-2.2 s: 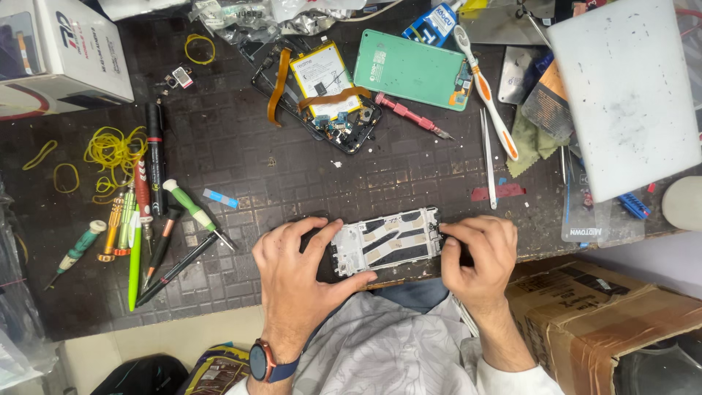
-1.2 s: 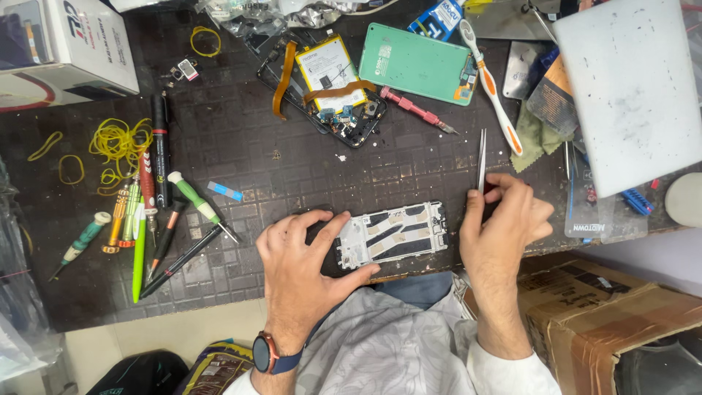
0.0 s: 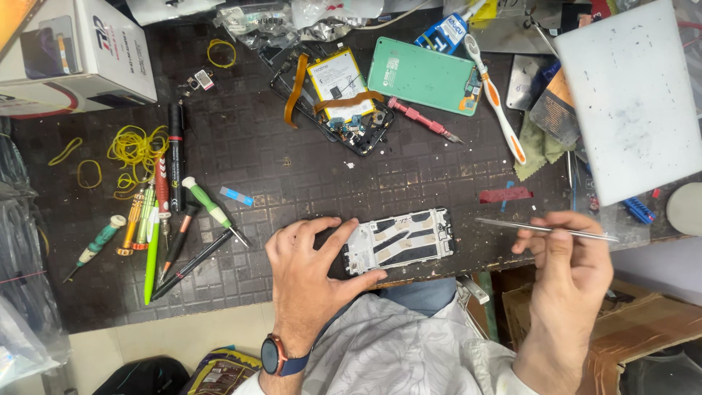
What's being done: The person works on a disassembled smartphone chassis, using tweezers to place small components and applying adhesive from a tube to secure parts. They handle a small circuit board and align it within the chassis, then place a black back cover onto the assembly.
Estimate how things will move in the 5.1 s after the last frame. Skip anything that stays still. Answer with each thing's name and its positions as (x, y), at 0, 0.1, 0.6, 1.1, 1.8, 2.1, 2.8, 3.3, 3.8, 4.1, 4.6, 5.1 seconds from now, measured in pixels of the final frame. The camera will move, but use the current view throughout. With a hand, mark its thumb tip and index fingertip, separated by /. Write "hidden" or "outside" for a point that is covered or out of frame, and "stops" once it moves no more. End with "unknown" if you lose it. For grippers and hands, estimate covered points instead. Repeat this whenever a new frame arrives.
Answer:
metal tweezers: (546, 229) (548, 232) (550, 244) (521, 235) (470, 220) (472, 219) (470, 223) (465, 226) (533, 210) (541, 197) (483, 189) (483, 189)
right hand: (560, 225)/(554, 216) (570, 225)/(569, 226) (598, 243)/(575, 247) (559, 230)/(547, 229) (497, 222)/(495, 221) (499, 219)/(496, 220) (488, 224)/(488, 221) (481, 225)/(485, 228) (577, 214)/(566, 211) (550, 201)/(553, 198) (542, 205)/(555, 199) (533, 203)/(544, 202)

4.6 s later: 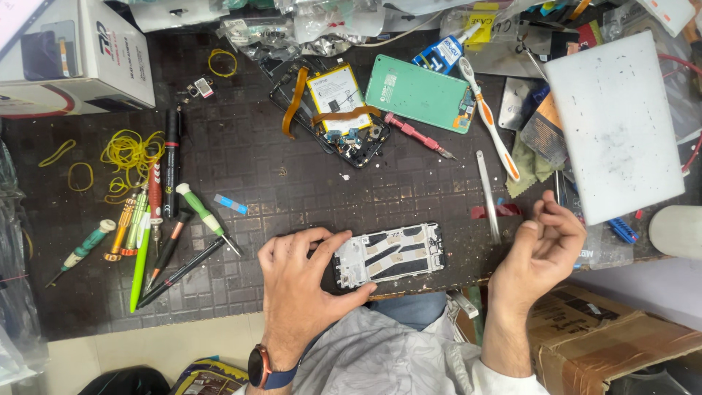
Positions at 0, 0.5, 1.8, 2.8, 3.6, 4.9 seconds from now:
white smartphone chassis: (389, 255) (390, 254) (392, 254) (373, 247) (363, 258) (367, 264)
left hand: (371, 288)/(347, 237) (372, 288)/(347, 237) (371, 285)/(344, 234) (361, 288)/(327, 239) (329, 284)/(329, 225) (340, 108)/(333, 92)
right hand: (533, 222)/(545, 217) (524, 220)/(535, 220) (522, 220)/(528, 224) (516, 220)/(524, 217) (492, 226)/(501, 221) (503, 219)/(509, 218)

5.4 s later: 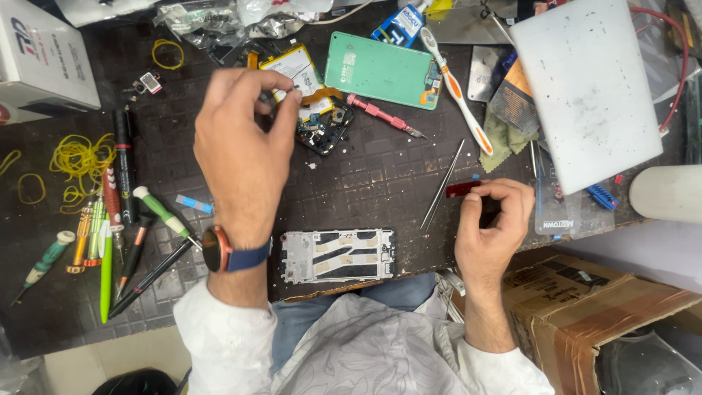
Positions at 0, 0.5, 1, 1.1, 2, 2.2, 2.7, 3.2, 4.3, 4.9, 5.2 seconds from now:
white smartphone chassis: (337, 256) (337, 256) (337, 256) (337, 256) (337, 256) (337, 256) (337, 256) (337, 256) (334, 241) stops
small square phone component: (296, 89) (376, 250) (394, 288) (397, 290) (407, 299) (410, 300) (403, 298) (403, 297) (396, 249) (389, 249) (389, 249)
left hand: (295, 96)/(282, 87) (369, 260)/(375, 243) (389, 294)/(389, 277) (390, 297)/(390, 277) (396, 302)/(403, 285) (398, 306)/(405, 292) (392, 299)/(396, 289) (393, 298)/(393, 279) (354, 235)/(348, 222) (354, 223)/(338, 224) (353, 220)/(337, 224)
right hand: (474, 195)/(478, 194) (467, 212)/(477, 209) (391, 300)/(395, 279) (393, 298)/(400, 278) (398, 315)/(413, 290) (401, 318)/(424, 298) (396, 309)/(408, 297) (399, 301)/(408, 285) (401, 258)/(397, 238) (395, 258)/(390, 238) (396, 259)/(388, 240)

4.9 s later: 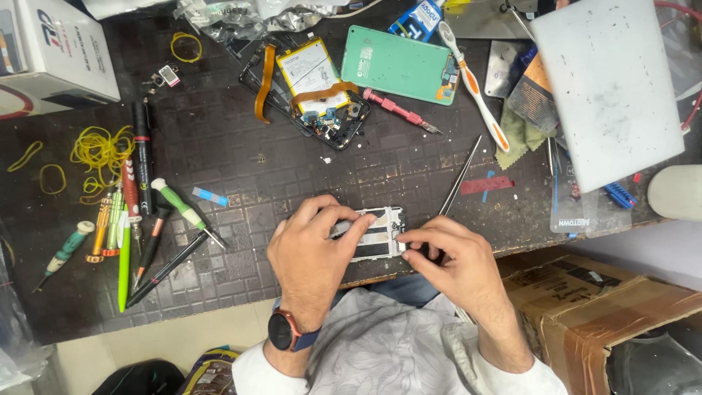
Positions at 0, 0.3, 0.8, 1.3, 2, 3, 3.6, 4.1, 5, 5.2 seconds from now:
right hand: (407, 255)/(403, 235) (408, 257)/(400, 237) (408, 251)/(405, 239) (406, 250)/(403, 236) (399, 250)/(399, 239) (410, 263)/(402, 244) (415, 269)/(399, 242) (417, 269)/(421, 250) (415, 264)/(429, 233) (467, 218)/(467, 194)

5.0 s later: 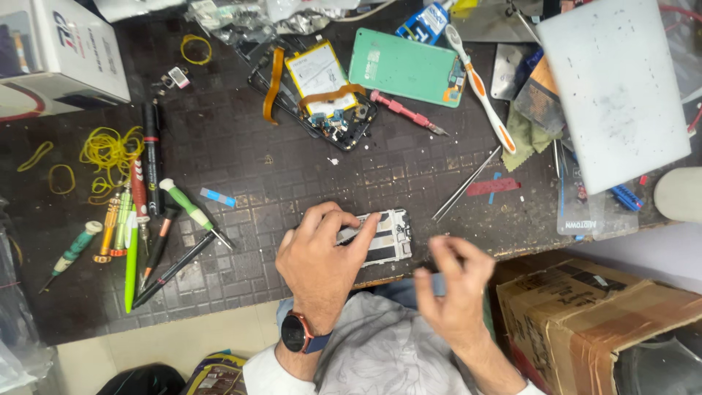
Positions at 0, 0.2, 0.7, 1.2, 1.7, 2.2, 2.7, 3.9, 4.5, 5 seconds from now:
metal tweezers: (466, 183) (466, 183) (469, 183) (492, 170) stops
small blue circuit board: (329, 123) (329, 123) (329, 123) (329, 123) (329, 123) (324, 118) (322, 122) (416, 259) (404, 266) (384, 221)
left hand: (373, 218)/(353, 226) (372, 218)/(350, 226) (371, 218)/(350, 228) (371, 218)/(351, 228) (362, 208)/(348, 211) (325, 124)/(303, 101) (329, 125)/(315, 123) (398, 265)/(400, 252) (395, 273)/(395, 253) (378, 228)/(373, 211)
right hand: (420, 266)/(433, 235) (471, 221)/(471, 197) (440, 215)/(454, 195) (461, 198)/(476, 182) (475, 196)/(480, 188) (481, 195)/(487, 192) (481, 195)/(487, 194) (416, 265)/(426, 248) (409, 273)/(419, 274) (431, 263)/(423, 250)

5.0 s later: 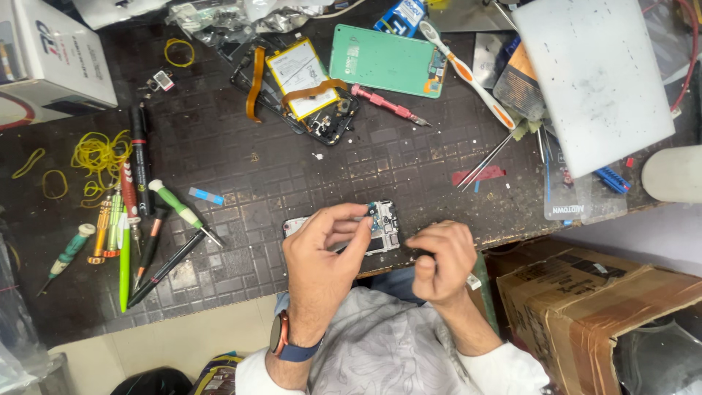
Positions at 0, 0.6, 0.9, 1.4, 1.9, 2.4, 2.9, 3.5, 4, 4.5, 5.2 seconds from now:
small blue circuit board: (374, 214) (384, 208) (350, 199) (318, 183) (321, 183) stops
left hand: (367, 221)/(362, 204) (379, 213)/(376, 190) (347, 203)/(336, 181) (314, 184)/(304, 168) (315, 181)/(306, 166) (318, 139)/(312, 125) (332, 133)/(320, 125) (328, 131)/(317, 134) (305, 128)/(298, 127) (292, 127)/(290, 127) (277, 134)/(273, 134)

